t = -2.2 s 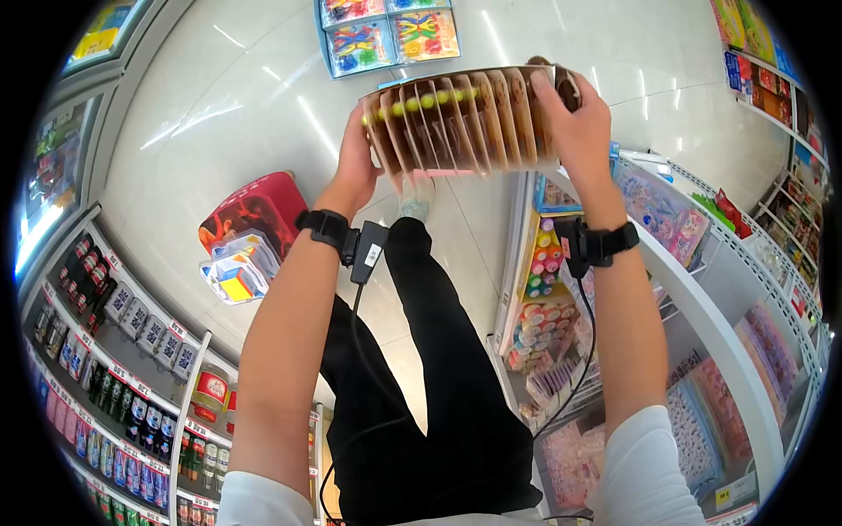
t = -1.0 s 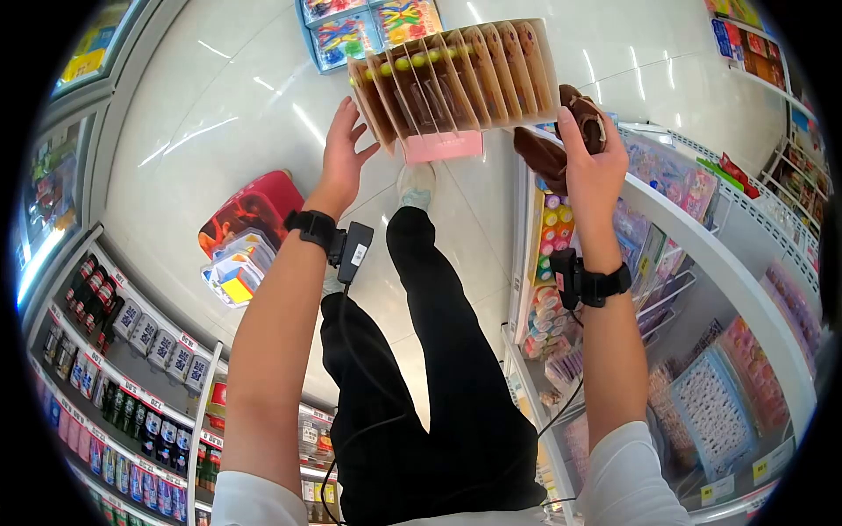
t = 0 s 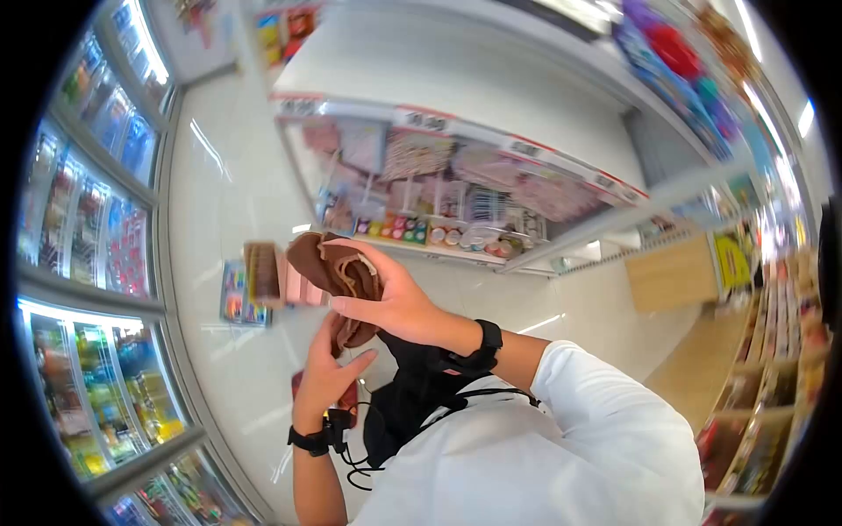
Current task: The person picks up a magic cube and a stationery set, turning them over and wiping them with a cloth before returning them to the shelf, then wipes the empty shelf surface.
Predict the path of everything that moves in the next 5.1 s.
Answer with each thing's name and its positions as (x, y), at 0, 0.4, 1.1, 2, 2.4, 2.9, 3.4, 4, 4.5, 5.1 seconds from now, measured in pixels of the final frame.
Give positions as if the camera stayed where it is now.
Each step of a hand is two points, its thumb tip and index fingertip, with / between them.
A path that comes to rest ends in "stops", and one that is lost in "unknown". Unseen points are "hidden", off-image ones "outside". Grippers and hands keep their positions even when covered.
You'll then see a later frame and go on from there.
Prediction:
brown cleaning cloth: (339, 279) (586, 278) (662, 154) (646, 165) (616, 127) (653, 175) (636, 140) hidden hidden hidden
left hand: (374, 350)/(350, 304) (554, 263)/(566, 265) (668, 159)/(661, 138) (639, 165)/(652, 168) (614, 120)/(620, 119) (651, 185)/(658, 175) (636, 157)/(636, 152) (629, 135)/(631, 133) (622, 127)/(625, 124) (585, 95)/(583, 86)
right hand: (337, 302)/(329, 244) (602, 283)/(611, 246) (635, 238)/(629, 215) (634, 226)/(624, 209) (642, 225)/(634, 209) (645, 236)/(637, 232) (646, 237)/(639, 231) (659, 239)/(654, 231) (657, 238)/(655, 231) (652, 241)/(649, 234)

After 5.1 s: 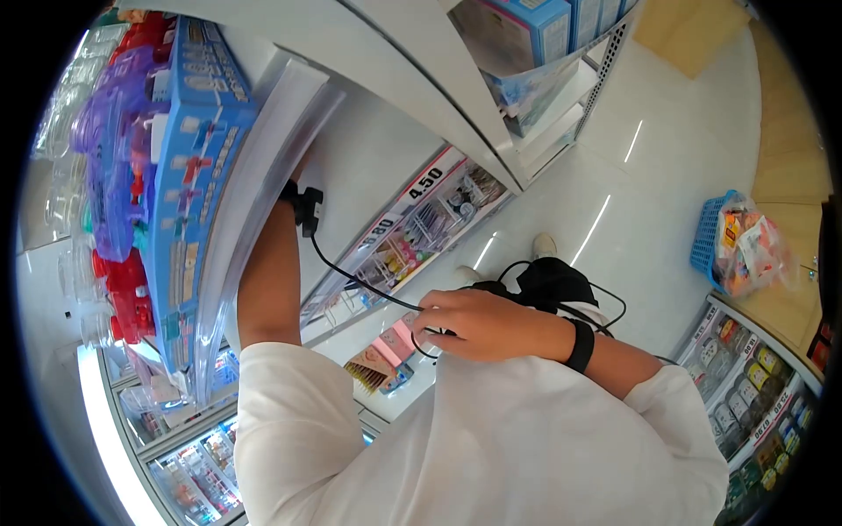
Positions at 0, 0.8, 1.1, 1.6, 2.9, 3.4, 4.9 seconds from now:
brown cleaning cloth: hidden (399, 117) (354, 92) (254, 261) (276, 257) (291, 148) (398, 162)
left hand: (296, 130)/(289, 117) (418, 107)/(418, 89) (365, 105)/(363, 82) (250, 245)/(253, 242) (268, 239)/(271, 240) (293, 124)/(294, 117) (373, 162)/(410, 155)
right hand: (437, 336)/(426, 329) (450, 364)/(453, 358) (453, 361)/(447, 358) (442, 360)/(438, 355) (432, 377)/(411, 369) (469, 353)/(448, 332) (412, 424)/(400, 410)

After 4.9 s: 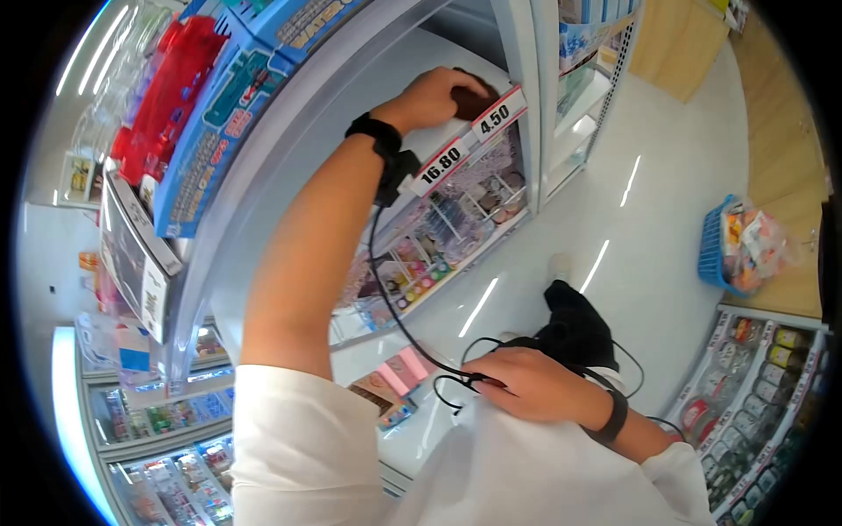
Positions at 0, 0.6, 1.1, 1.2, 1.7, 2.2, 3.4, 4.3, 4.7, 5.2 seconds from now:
brown cleaning cloth: (474, 97) (402, 115) (430, 75) (441, 70) (427, 103) (370, 147) (373, 172) (408, 94) (464, 75) (451, 87)
left hand: (450, 96)/(486, 91) (418, 191)/(406, 159) (449, 199)/(410, 170) (450, 199)/(412, 171) (441, 218)/(411, 183) (442, 214)/(414, 180) (445, 218)/(413, 188) (451, 211)/(416, 176) (456, 212)/(415, 174) (458, 214)/(417, 175)
right hand: (484, 384)/(467, 366) (440, 115)/(424, 101) (434, 80)/(416, 68) (443, 74)/(430, 61) (431, 112)/(423, 90) (353, 150)/(345, 135) (359, 178)/(355, 150) (386, 89)/(371, 81) (475, 82)/(444, 57) (488, 87)/(437, 81)

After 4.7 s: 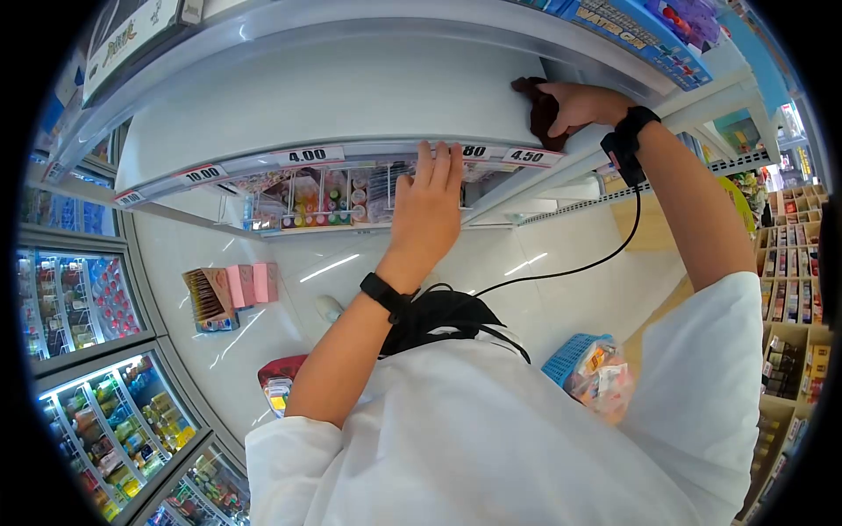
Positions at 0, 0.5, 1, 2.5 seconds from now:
brown cleaning cloth: (542, 110) (528, 109) (459, 106) (245, 128)
left hand: (450, 197)/(455, 143) (449, 199)/(454, 145) (441, 196)/(450, 144) (320, 186)/(313, 146)
right hand: (547, 124)/(540, 84) (553, 136)/(523, 94) (488, 127)/(455, 98) (260, 143)/(237, 122)

